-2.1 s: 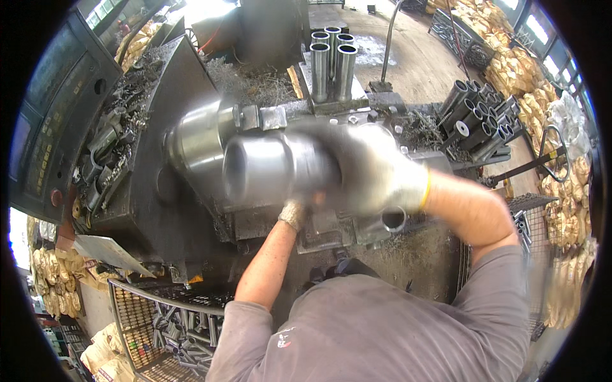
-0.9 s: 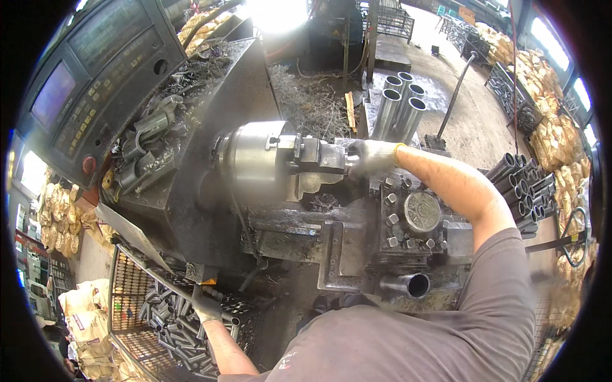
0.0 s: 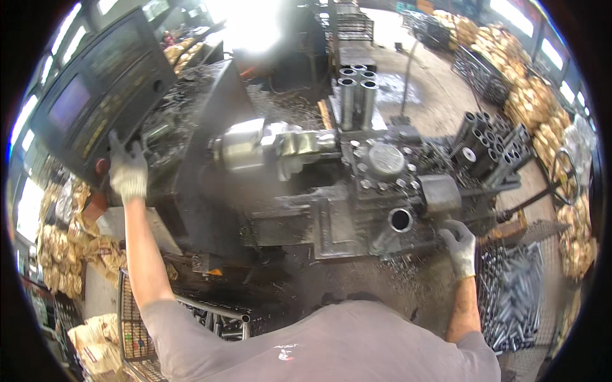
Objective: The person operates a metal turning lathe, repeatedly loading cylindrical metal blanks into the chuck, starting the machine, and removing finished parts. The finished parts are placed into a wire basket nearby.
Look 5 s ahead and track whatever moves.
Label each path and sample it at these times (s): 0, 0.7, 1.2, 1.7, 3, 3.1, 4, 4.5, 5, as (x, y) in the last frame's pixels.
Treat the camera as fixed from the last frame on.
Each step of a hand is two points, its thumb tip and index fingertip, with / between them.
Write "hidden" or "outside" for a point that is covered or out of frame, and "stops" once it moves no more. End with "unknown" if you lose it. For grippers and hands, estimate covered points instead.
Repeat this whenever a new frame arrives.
hollow steel tube: (393, 230) (359, 270) outside outside hidden hidden hidden hidden hidden
left hand: (140, 144)/(117, 133) (315, 380)/(313, 381) outside outside/(414, 380) outside outside unknown
right hand: (443, 232)/(447, 223) (349, 277)/(345, 250) outside outside unknown

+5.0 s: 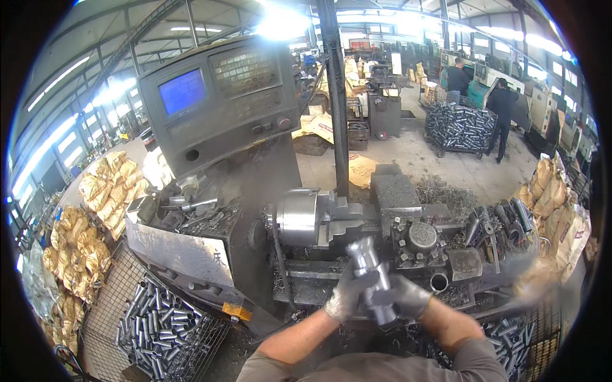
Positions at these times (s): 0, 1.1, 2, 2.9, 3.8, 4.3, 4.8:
hollow steel tube: (433, 283) (433, 283) (339, 286) (363, 218) (365, 217) (365, 217) hidden
split metal clamping sleeve: (374, 281) (331, 328) (342, 289) hidden hidden hidden hidden
left hand: (375, 275)/(372, 250) (324, 307)/(341, 311) (319, 279)/(333, 276) (237, 332)/(246, 331) (226, 315)/(211, 309) (263, 154)/(243, 125) (289, 353)/(284, 352)
right hand: (371, 299)/(368, 294) (491, 335)/(500, 331) (337, 308)/(351, 300) (370, 235)/(369, 224) (392, 244)/(388, 232) (392, 321)/(390, 309) (343, 348)/(338, 339)

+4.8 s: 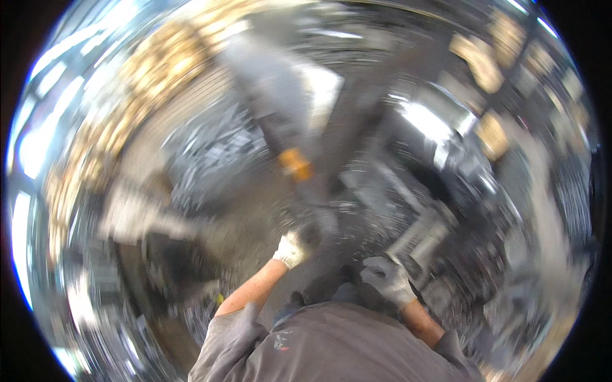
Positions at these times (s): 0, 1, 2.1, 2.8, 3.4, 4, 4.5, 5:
hollow steel tube: hidden (125, 378) (125, 378) (125, 378) (126, 377) outside outside outside
left hand: (317, 237)/(314, 231) outside outside outside outside outside outside outside
right hand: (364, 275)/(367, 262) (214, 336)/(213, 331) (161, 351)/(158, 347) (124, 364)/(119, 365) (125, 378)/(121, 377) outside outside (129, 380)/(126, 381)

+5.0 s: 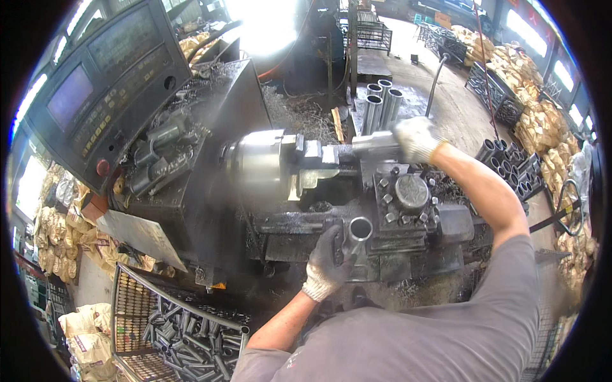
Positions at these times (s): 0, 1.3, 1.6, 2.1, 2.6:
hollow steel tube: (381, 145) (413, 260) stops
hollow steel tube: (356, 241) (330, 227) (292, 244) (329, 248) (360, 147)
split metal clamping sleeve: (384, 145) (337, 268) (333, 264) (332, 249) (377, 148)
left hand: (350, 255)/(335, 229) (342, 234)/(327, 216) (263, 228)/(291, 222) (305, 233)/(320, 223) (326, 200)/(312, 190)
right hand: (399, 153)/(396, 139) (396, 292)/(401, 277) (338, 279)/(340, 269) (319, 274)/(332, 254) (389, 166)/(378, 133)

